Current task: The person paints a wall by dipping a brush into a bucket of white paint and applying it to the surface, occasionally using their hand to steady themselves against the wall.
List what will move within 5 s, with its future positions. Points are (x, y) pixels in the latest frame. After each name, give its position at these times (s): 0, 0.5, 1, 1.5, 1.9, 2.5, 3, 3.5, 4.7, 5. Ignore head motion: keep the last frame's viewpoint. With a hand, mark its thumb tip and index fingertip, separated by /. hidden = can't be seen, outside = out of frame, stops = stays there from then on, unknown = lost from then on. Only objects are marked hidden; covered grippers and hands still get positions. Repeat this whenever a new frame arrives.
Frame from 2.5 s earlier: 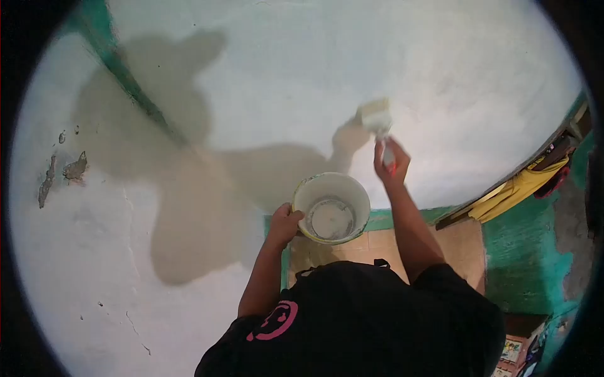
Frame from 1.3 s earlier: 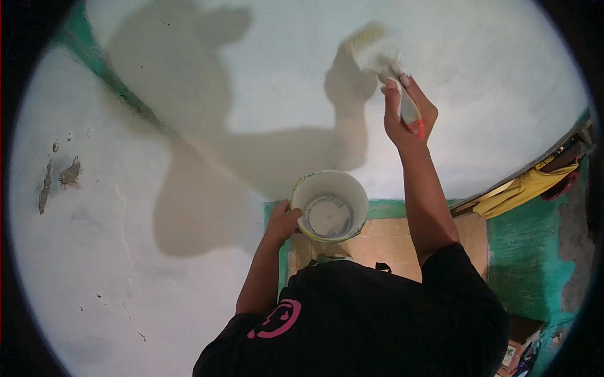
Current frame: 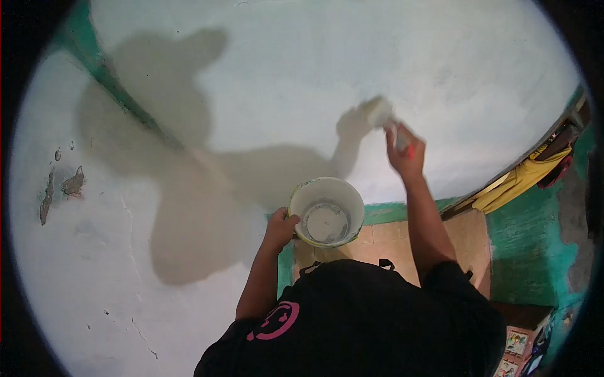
white paint bucket: (327, 212) (325, 214) (326, 213) (329, 207) (327, 207) (325, 205) (327, 203) (314, 201) (314, 206) (317, 208)
paintbrush with red-tipped handle: (390, 123) (375, 148) (385, 66) (391, 155) (328, 212) (374, 183) (386, 179) (358, 65) (332, 123) outside
left hand: (297, 217)/(297, 214) (298, 220)/(297, 216) (297, 219)/(297, 215) (301, 217)/(299, 215) (298, 210)/(296, 199) (295, 212)/(293, 207) (296, 211)/(294, 207) (287, 211)/(285, 208) (286, 215)/(284, 213) (290, 216)/(289, 214)
right hand: (388, 129)/(392, 122) (376, 151)/(375, 147) (392, 80)/(388, 76) (399, 149)/(395, 152) (325, 219)/(334, 211) (387, 173)/(375, 176) (405, 169)/(388, 168) (370, 68)/(360, 58) (342, 130)/(333, 117) (358, 3)/outside

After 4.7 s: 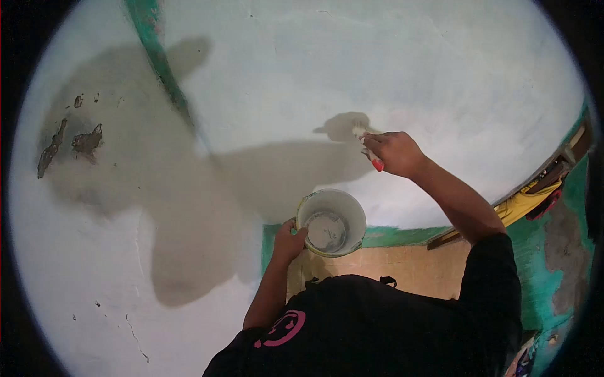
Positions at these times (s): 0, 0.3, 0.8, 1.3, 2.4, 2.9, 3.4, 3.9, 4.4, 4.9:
white paint bucket: (331, 222) (334, 224) (336, 225) (336, 228) (328, 231) (337, 231) (339, 232) (332, 230) stops
paintbrush with red-tipped handle: (367, 144) (418, 36) (367, 125) (367, 132) (379, 58) (344, 132) (383, 21) (350, 84) (347, 139) (395, 22)
left hand: (303, 229)/(300, 227) (308, 230)/(305, 228) (307, 229)/(305, 223) (311, 234)/(307, 230) (301, 238)/(297, 237) (310, 237)/(307, 233) (313, 239)/(310, 238) (304, 241)/(301, 234) (301, 242)/(298, 235) (299, 238)/(296, 231)
right hand: (375, 151)/(369, 139) (418, 45)/(420, 28) (376, 134)/(371, 120) (373, 147)/(365, 135) (370, 54)/(375, 41) (340, 127)/(342, 122) (379, 28)/(380, 21) (339, 85)/(342, 77) (347, 142)/(350, 133) (394, 32)/(395, 15)

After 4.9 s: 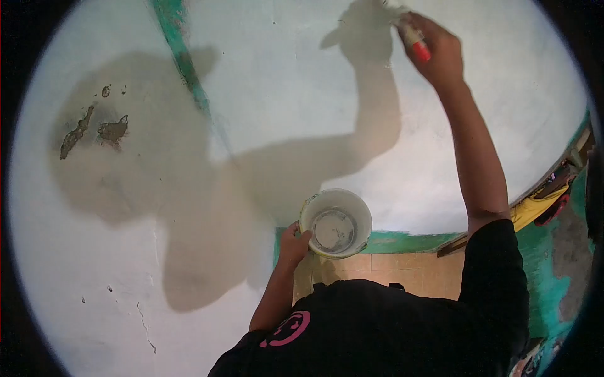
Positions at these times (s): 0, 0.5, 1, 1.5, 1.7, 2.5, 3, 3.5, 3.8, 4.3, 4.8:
white paint bucket: (336, 223) (340, 224) (342, 226) (353, 228) (354, 228) (352, 226) (354, 229) (351, 229) (351, 230) (351, 233) (354, 234)
paintbrush with red-tipped handle: (406, 27) (372, 76) (399, 117) (441, 46) (393, 114) (378, 157) (387, 121) (412, 104) (377, 160) (409, 140) (437, 123)
left hand: (308, 231)/(305, 224) (313, 231)/(312, 226) (315, 233)/(311, 227) (327, 231)/(325, 228) (327, 232)/(325, 228) (326, 230)/(324, 225) (329, 233)/(326, 228) stops
right hand: (405, 37)/(407, 21) (377, 91)/(375, 77) (404, 134)/(395, 127) (445, 57)/(441, 47) (397, 130)/(391, 123) (379, 170)/(373, 160) (385, 132)/(388, 120) (408, 107)/(411, 98) (373, 159)/(373, 154) (407, 148)/(408, 139) (433, 125)/(436, 120)

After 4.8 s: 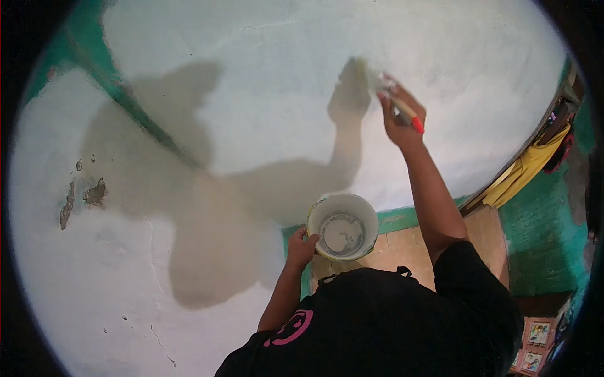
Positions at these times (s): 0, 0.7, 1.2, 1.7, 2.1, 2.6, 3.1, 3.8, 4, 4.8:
white paint bucket: (343, 226) (343, 223) (344, 224) (345, 226) (345, 225) (345, 222) (347, 218) (350, 211) (352, 210) (355, 205)
paintbrush with red-tipped handle: (386, 90) (419, 100) (445, 114) (431, 120) (450, 69) (450, 89) (421, 132) (344, 206) (349, 201) (415, 150)
left hand: (316, 234)/(314, 230) (316, 231)/(315, 225) (318, 231)/(317, 226) (320, 231)/(318, 226) (318, 230)/(316, 225) (318, 228)/(317, 224) (320, 224)/(319, 219) (323, 222)/(324, 213) (325, 221)/(325, 212) (328, 216)/(327, 209)
right hand: (382, 95)/(384, 88) (418, 100)/(418, 96) (444, 112)/(448, 111) (428, 125)/(431, 121) (449, 66)/(450, 65) (447, 88)/(448, 85) (418, 132)/(422, 126) (341, 212)/(348, 206) (348, 199)/(354, 196) (431, 145)/(418, 141)

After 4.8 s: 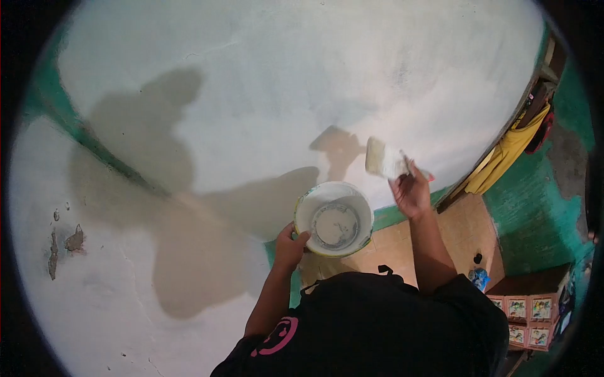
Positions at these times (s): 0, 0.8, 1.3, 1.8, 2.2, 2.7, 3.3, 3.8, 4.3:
paintbrush with red-tipped handle: (396, 164) (417, 115) (441, 78) (445, 91) (419, 124) (447, 57) (429, 96) (410, 131) (448, 65)
right hand: (413, 159)/(400, 155) (413, 119)/(418, 114) (443, 75)/(444, 71) (455, 89)/(451, 85) (426, 121)/(426, 118) (458, 61)/(452, 54) (440, 88)/(434, 88) (415, 129)/(415, 126) (455, 68)/(450, 65)

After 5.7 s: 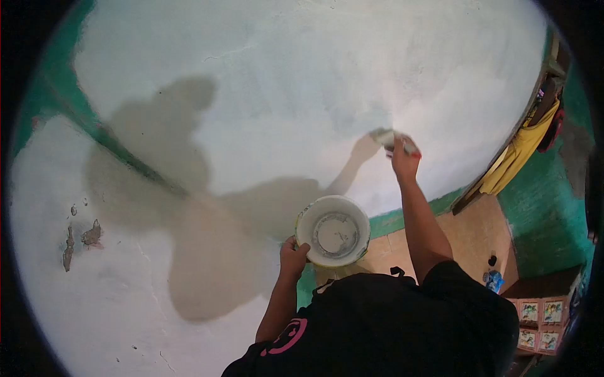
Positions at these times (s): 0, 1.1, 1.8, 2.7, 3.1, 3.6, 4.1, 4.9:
paintbrush with red-tipped handle: (394, 142) (382, 69) (381, 109) (338, 73) (330, 102) (317, 78) (332, 153) (318, 149)
right hand: (397, 136)/(393, 135) (385, 67)/(375, 71) (375, 99)/(370, 108) (328, 76)/(323, 56) (337, 117)/(322, 109) (330, 91)/(316, 81) (338, 159)/(329, 150) (326, 155)/(314, 148)

